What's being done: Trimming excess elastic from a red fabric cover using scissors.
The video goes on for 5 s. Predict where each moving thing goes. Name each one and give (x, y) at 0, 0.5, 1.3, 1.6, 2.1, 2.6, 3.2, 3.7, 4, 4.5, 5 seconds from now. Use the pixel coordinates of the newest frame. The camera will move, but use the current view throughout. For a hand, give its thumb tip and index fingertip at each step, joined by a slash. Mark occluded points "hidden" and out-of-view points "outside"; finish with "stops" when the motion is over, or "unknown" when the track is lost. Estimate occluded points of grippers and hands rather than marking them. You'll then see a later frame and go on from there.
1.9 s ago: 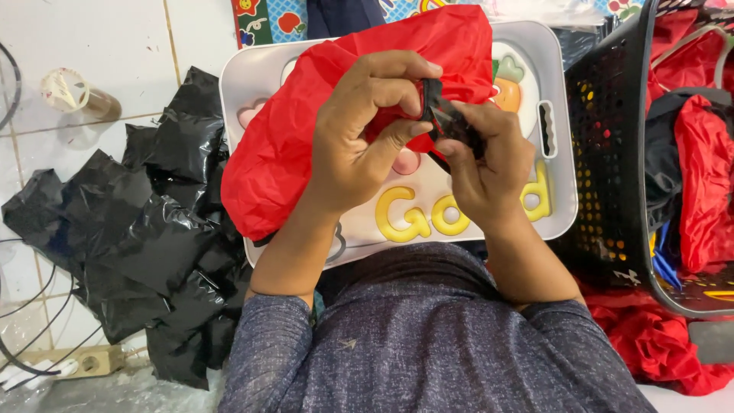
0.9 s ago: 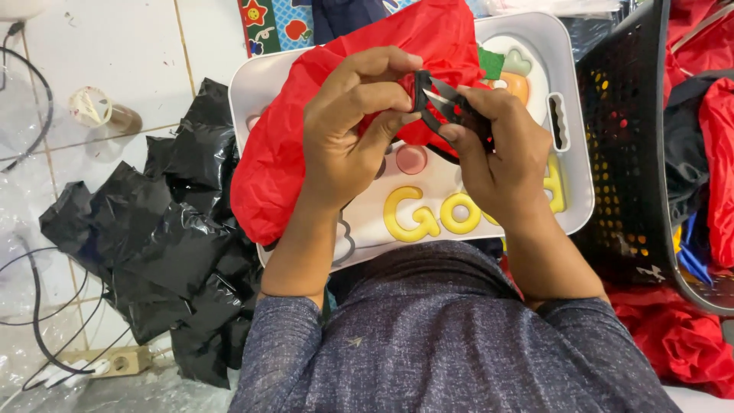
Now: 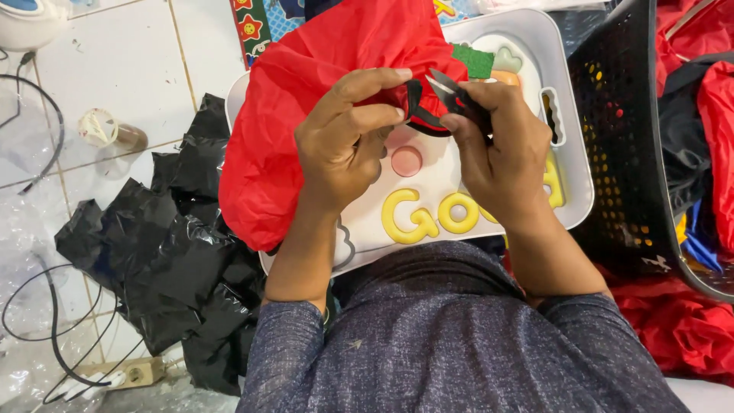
red fabric cover with black elastic trim: (330, 101) (345, 110) (363, 167) (361, 164) (357, 162) (357, 162) (344, 158) (345, 156) (342, 159) (338, 158) (334, 152)
small black thread snips: (461, 101) (492, 99) (429, 96) (409, 95) (407, 122) (399, 121) (516, 138) (502, 143) (504, 151) stops
pink-handled scissors: hidden (461, 154) (461, 154) (461, 154) (461, 154) (461, 154) (461, 154) (461, 154) (461, 154) (463, 141) (518, 112)
left hand: (402, 116)/(401, 118) (417, 131)/(396, 117) (408, 132)/(410, 115) (401, 120)/(403, 118) (398, 122)/(406, 118) (401, 125)/(408, 119) (374, 107)/(382, 96) (372, 93)/(372, 104) (359, 110)/(367, 96) (366, 96)/(329, 63) (368, 95)/(367, 96)
right hand: (447, 115)/(464, 95) (460, 114)/(493, 78) (445, 112)/(445, 112) (461, 118)/(458, 83) (447, 135)/(457, 120) (442, 133)/(455, 114) (535, 144)/(542, 131) (498, 163)/(508, 149) (476, 170)/(480, 154) (496, 175)/(501, 160) (541, 177)/(539, 159)

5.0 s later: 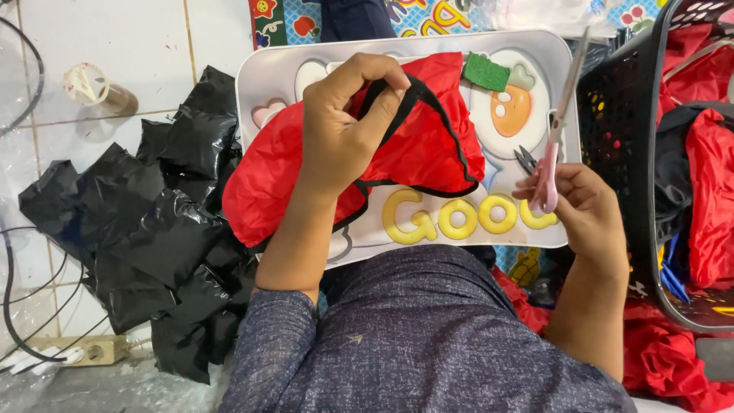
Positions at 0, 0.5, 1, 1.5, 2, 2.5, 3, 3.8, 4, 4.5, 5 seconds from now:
pink-handled scissors: (556, 124) (498, 148) (486, 141) (485, 141) (500, 139) (484, 141) (499, 149) (477, 146) (486, 148) (476, 148) (501, 150)
left hand: (403, 90)/(404, 90) (414, 100)/(407, 70) (409, 101)/(405, 71) (408, 100)/(394, 76) (408, 99)/(394, 75) (410, 102)/(398, 81) (408, 98)/(400, 76) (408, 100)/(403, 80) (407, 101)/(402, 80) (409, 101)/(405, 80) (404, 97)/(398, 80)
right hand: (543, 193)/(542, 175) (489, 198)/(516, 175) (488, 182)/(512, 170) (483, 178)/(510, 175) (500, 187)/(516, 171) (487, 174)/(504, 177) (476, 192)/(507, 182) (481, 179)/(495, 182) (467, 193)/(501, 179) (470, 183)/(493, 182) (468, 195)/(508, 181)

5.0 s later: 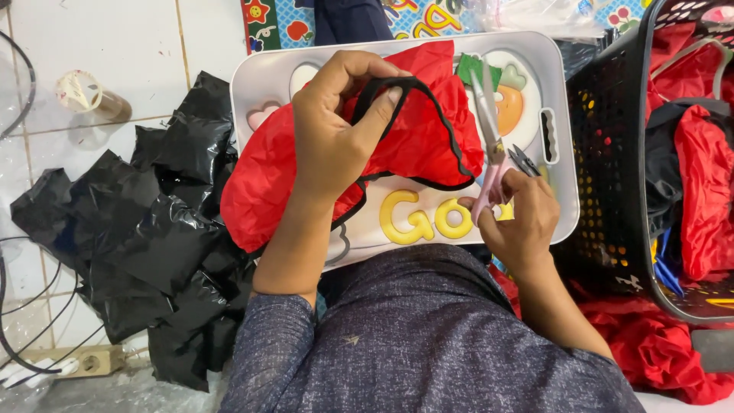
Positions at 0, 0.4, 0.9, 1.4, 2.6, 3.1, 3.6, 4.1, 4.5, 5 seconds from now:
red fabric cover with black elastic trim: (353, 138) (356, 139) (348, 123) (337, 104) (378, 130) (366, 141) (369, 141) (372, 142) (378, 138) (389, 128)
pink-handled scissors: (495, 149) (463, 160) (469, 161) (474, 159) (490, 184) (480, 190) (491, 196) stops
left hand: (400, 97)/(394, 79) (403, 99)/(393, 81) (397, 98)/(399, 90) (395, 91)/(403, 97) (373, 77)/(377, 80) (402, 107)/(401, 110) (414, 121)/(411, 128) (426, 124)/(426, 111) (417, 123)/(409, 108) (434, 128)/(416, 95)
right hand: (464, 195)/(502, 180) (450, 209)/(477, 188) (455, 220)/(485, 194) (483, 216)/(491, 196) (494, 210)/(503, 196) (482, 218)/(494, 210) (491, 175)/(509, 161) (433, 137)/(466, 129) (431, 137)/(441, 132) (457, 147)/(443, 128)

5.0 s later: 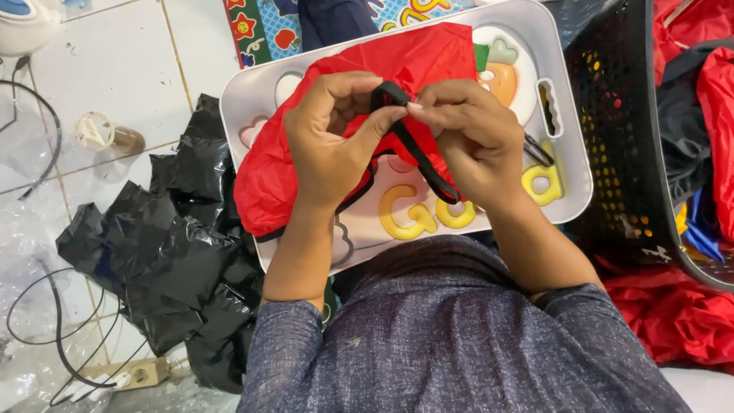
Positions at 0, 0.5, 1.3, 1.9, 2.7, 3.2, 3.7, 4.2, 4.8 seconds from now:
small black thread snips: (538, 150) (538, 150) (570, 124) (454, 141) (454, 146) (457, 144) (440, 145) (467, 147) (532, 137)
left hand: (403, 116)/(377, 87) (390, 109)/(369, 78) (397, 125)/(364, 99) (410, 123)/(386, 110) (413, 127)/(393, 118) (418, 128)/(392, 129) (423, 125)/(390, 139) (423, 120)/(386, 138) (372, 97)/(375, 76)
right hand: (436, 131)/(412, 115) (547, 117)/(549, 95) (568, 141)/(575, 118) (439, 150)/(448, 117) (443, 149)/(445, 125) (445, 147)/(450, 121) (435, 153)/(444, 119) (457, 154)/(468, 121) (528, 148)/(536, 132)

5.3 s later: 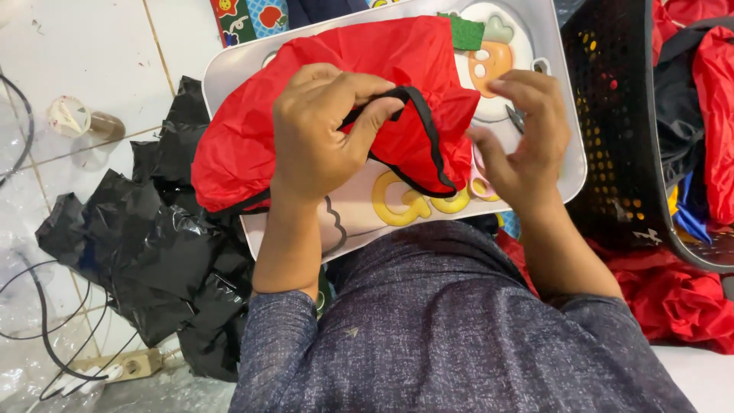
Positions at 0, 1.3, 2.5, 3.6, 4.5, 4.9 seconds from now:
red fabric cover with black elastic trim: (342, 115) (334, 145) (330, 137) (318, 143) (300, 142) (301, 144)
pink-handled scissors: (477, 158) hidden (466, 139) (560, 117) (450, 127) (451, 128)
left hand: (401, 101)/(389, 94) (375, 96)/(386, 95) (377, 88)/(365, 57) (364, 89)/(355, 68) (366, 101)/(353, 80) (366, 101)/(353, 83)
right hand: (462, 125)/(494, 87) (415, 105)/(411, 101) (485, 183)/(496, 173) (506, 180)/(532, 147) (472, 169)/(488, 154) (481, 175)/(488, 155)

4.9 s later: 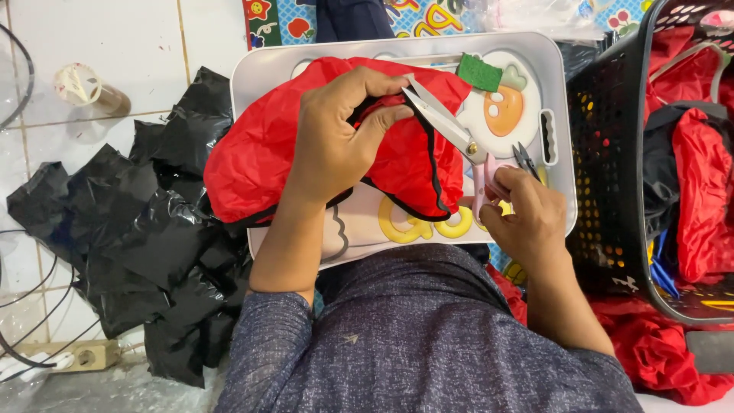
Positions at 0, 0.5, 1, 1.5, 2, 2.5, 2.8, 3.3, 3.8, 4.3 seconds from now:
red fabric cover with black elastic trim: (342, 140) (346, 134) (348, 131) (360, 127) (376, 137) (389, 155) (389, 155) (388, 152) (381, 139) (378, 135)
pink-handled scissors: (473, 149) (482, 149) (477, 152) (510, 152) (493, 153) (488, 150) (479, 151) (506, 150) (485, 149) (498, 152)
left hand: (410, 110)/(402, 92) (413, 110)/(410, 87) (403, 108)/(391, 86) (412, 94)/(396, 69) (404, 85)/(387, 63) (409, 90)/(396, 64) (413, 97)/(401, 70) (420, 103)/(407, 74) (423, 109)/(414, 82) (425, 109)/(416, 84)
right hand: (488, 198)/(498, 179) (478, 194)/(505, 181) (478, 196)/(503, 182) (469, 213)/(509, 187) (466, 207)/(496, 186) (500, 204)/(511, 179) (491, 200)/(506, 182) (495, 195)/(522, 182) (501, 200)/(513, 181) (501, 198)/(518, 183)

